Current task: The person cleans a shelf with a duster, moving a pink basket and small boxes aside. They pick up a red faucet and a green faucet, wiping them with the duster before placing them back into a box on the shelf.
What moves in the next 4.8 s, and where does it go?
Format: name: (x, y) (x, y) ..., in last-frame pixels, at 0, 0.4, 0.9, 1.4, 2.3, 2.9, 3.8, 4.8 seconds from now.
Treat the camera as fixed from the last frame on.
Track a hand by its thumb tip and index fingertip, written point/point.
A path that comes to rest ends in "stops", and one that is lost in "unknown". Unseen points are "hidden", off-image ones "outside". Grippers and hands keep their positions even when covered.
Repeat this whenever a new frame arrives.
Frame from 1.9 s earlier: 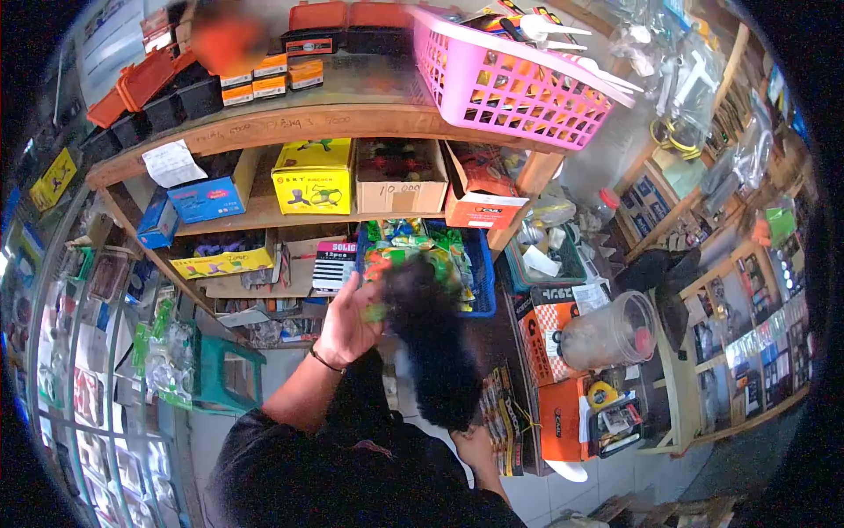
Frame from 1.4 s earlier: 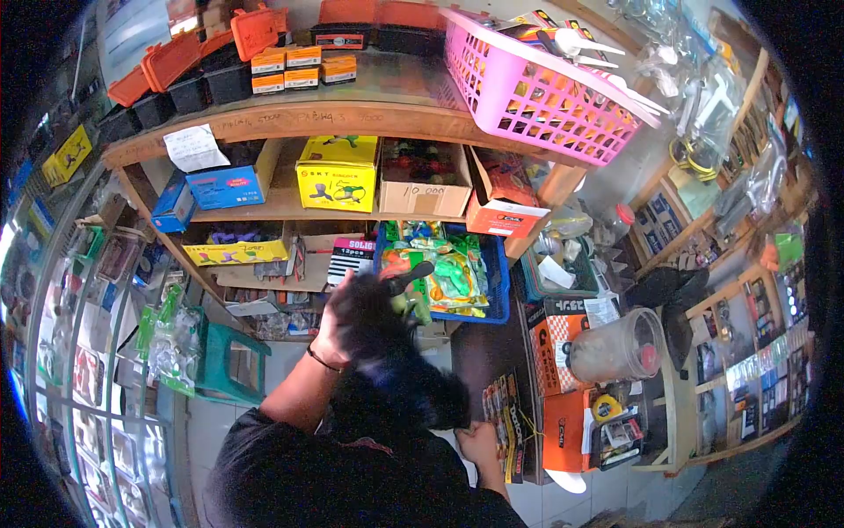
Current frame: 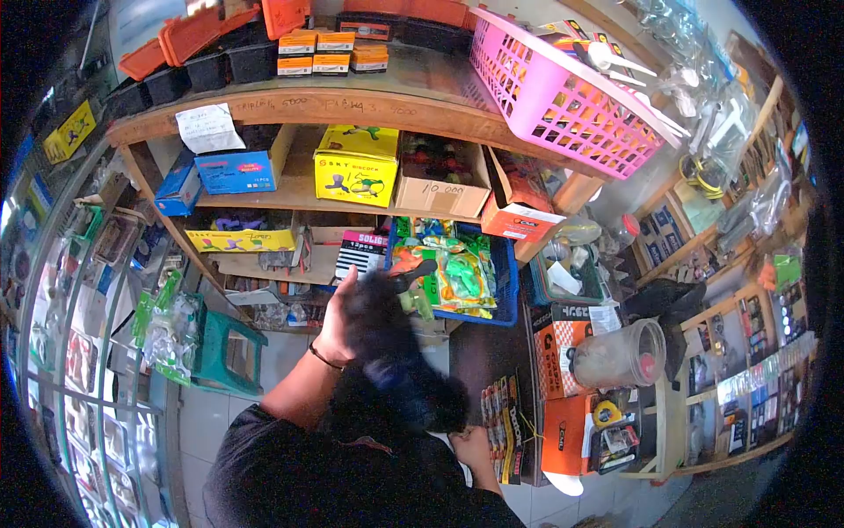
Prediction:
black feather duster: (398, 359) (461, 334) (429, 346) (394, 367) (395, 356) (429, 339) (418, 326) (455, 173)
green faucet with black handle: (414, 293) (395, 296) (379, 310) (418, 297) (414, 299) (377, 310) (374, 304) (413, 73)
left hand: (354, 265)/(403, 271) (349, 260)/(400, 267) (352, 265)/(407, 270) (356, 267)/(407, 273) (372, 277)/(407, 278) (343, 273)/(392, 277) (346, 267)/(389, 272) (411, 44)/(427, 52)
right hand: (449, 434)/(455, 437) (446, 430)/(453, 433) (448, 435)/(456, 437) (446, 436)/(456, 439) (445, 431)/(454, 438) (445, 429)/(452, 431) (429, 418)/(435, 420) (423, 284)/(426, 288)

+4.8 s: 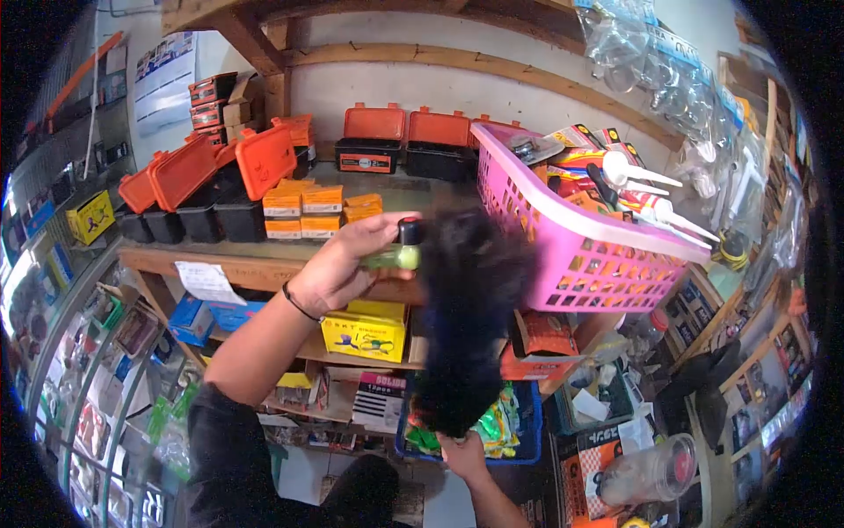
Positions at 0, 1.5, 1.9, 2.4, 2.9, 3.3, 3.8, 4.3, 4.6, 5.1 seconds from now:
black feather duster: (468, 323) (452, 343) (413, 349) (399, 347) (446, 345) (420, 340) (417, 333) (428, 345) (410, 350) (427, 336)
green faucet with black handle: (402, 255) (381, 259) (437, 285) (427, 274) (383, 271) hidden hidden hidden (439, 259) hidden
left hand: (395, 223)/(419, 219) (407, 248)/(436, 241) (407, 248)/(437, 242) (418, 252)/(440, 239) (411, 249)/(438, 238) (418, 245)/(440, 233) (408, 227)/(426, 225) (409, 238)/(435, 233) (408, 241)/(433, 233) (413, 233)/(432, 224)
right hand: (437, 441)/(441, 444) (409, 450)/(414, 464) (414, 457)/(418, 473) (415, 452)/(420, 460) (421, 451)/(425, 471) (425, 452)/(433, 465) (433, 439)/(442, 458) (418, 464)/(421, 487) (401, 471)/(401, 495) (428, 452)/(435, 475)

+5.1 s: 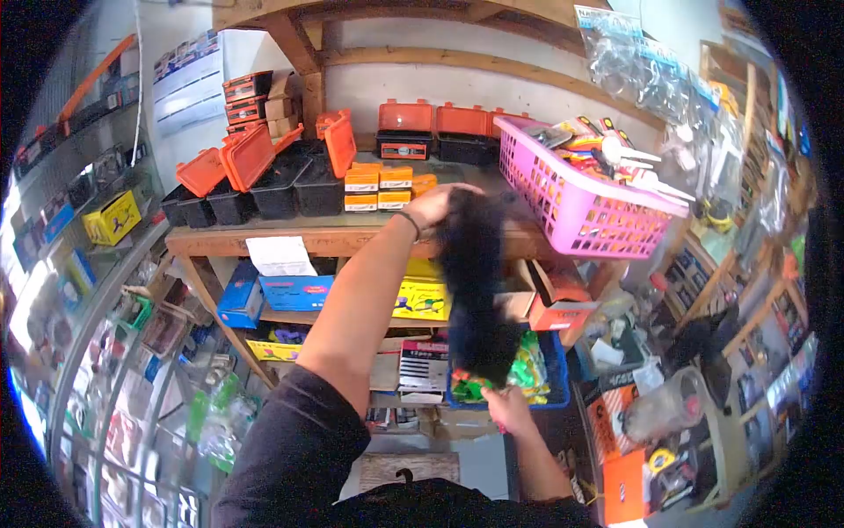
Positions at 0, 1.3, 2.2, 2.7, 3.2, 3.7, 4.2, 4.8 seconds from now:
black feather duster: (477, 288) (502, 281) (494, 285) (515, 279) (509, 274) (460, 294) (475, 284) (438, 297)
green faucet with black handle: hidden (455, 222) (453, 220) (471, 218) (467, 219) (490, 219) (487, 219) (483, 219)
right hand: (487, 388)/(495, 408) (487, 387)/(499, 398) (489, 387)/(503, 404) (494, 383)/(506, 403) (498, 377)/(508, 398) (489, 390)/(501, 409) (493, 383)/(507, 404) (479, 395)/(496, 411)

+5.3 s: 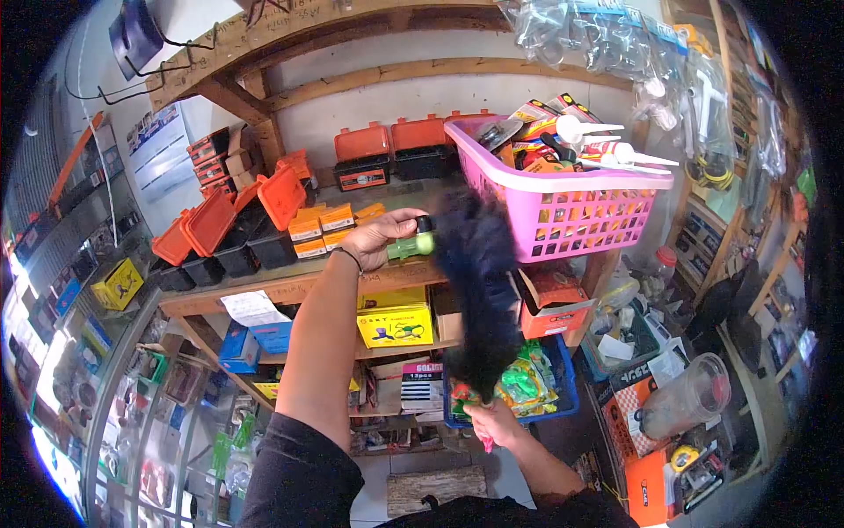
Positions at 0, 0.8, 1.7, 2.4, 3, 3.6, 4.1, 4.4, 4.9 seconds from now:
black feather duster: (483, 290) (452, 298) (475, 294) (452, 305) (472, 296) (452, 300) (489, 304) stops
green faucet with black handle: (417, 243) (396, 250) (415, 242) (394, 251) (410, 243) (412, 243) stops
right hand: (465, 406)/(482, 421) (466, 411)/(483, 428) (463, 407)/(477, 430) (460, 421)/(477, 436) (475, 406)/(485, 429) (469, 410)/(486, 432) (459, 426)/(468, 444) (456, 416)/(463, 441) (461, 416)/(470, 434)

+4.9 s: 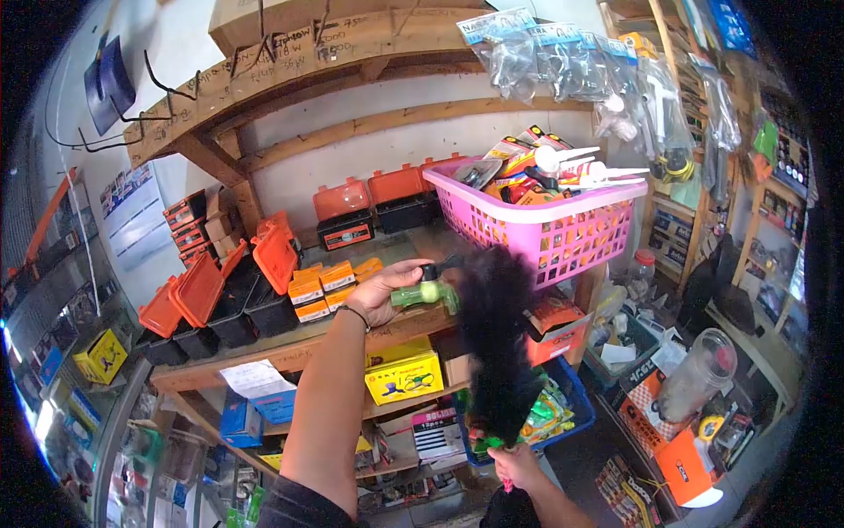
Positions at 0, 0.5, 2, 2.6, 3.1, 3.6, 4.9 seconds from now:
black feather duster: (498, 343) (447, 359) (488, 336) (473, 360) outside outside outside
green faucet with black handle: (426, 290) hidden (419, 292) (386, 344) (297, 514) outside outside
left hand: (417, 271)/(431, 263) (418, 278)/(430, 264) (418, 271)/(433, 265) (390, 330)/(395, 300) (297, 527)/(285, 513) outside outside
right hand: (490, 451)/(504, 465) (480, 454)/(496, 473) (473, 446)/(484, 457) (485, 473)/(500, 482) outside outside outside

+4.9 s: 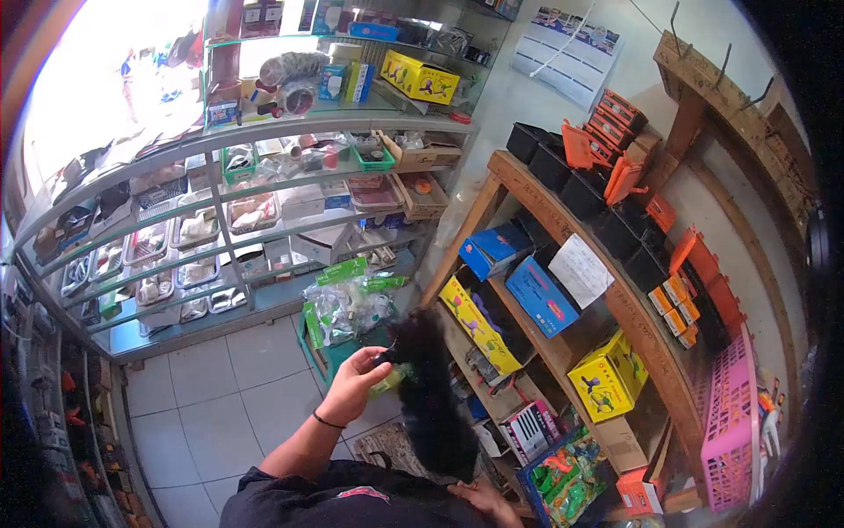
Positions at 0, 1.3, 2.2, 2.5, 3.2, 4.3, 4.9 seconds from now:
black feather duster: (433, 396) (450, 435) (478, 455) (487, 449) (440, 435) (527, 454) (549, 498)
green faucet with black handle: (386, 372) (496, 379) hidden hidden hidden (526, 448) outside
left hand: (387, 366)/(387, 353) (439, 345)/(490, 350) (493, 365)/(533, 380) (474, 363)/(519, 375) (434, 348)/(488, 355) (493, 407)/(554, 420) (600, 498)/(640, 505)
right hand: (450, 491)/(463, 500) (455, 520)/outside outside outside (439, 525)/(446, 524) outside outside

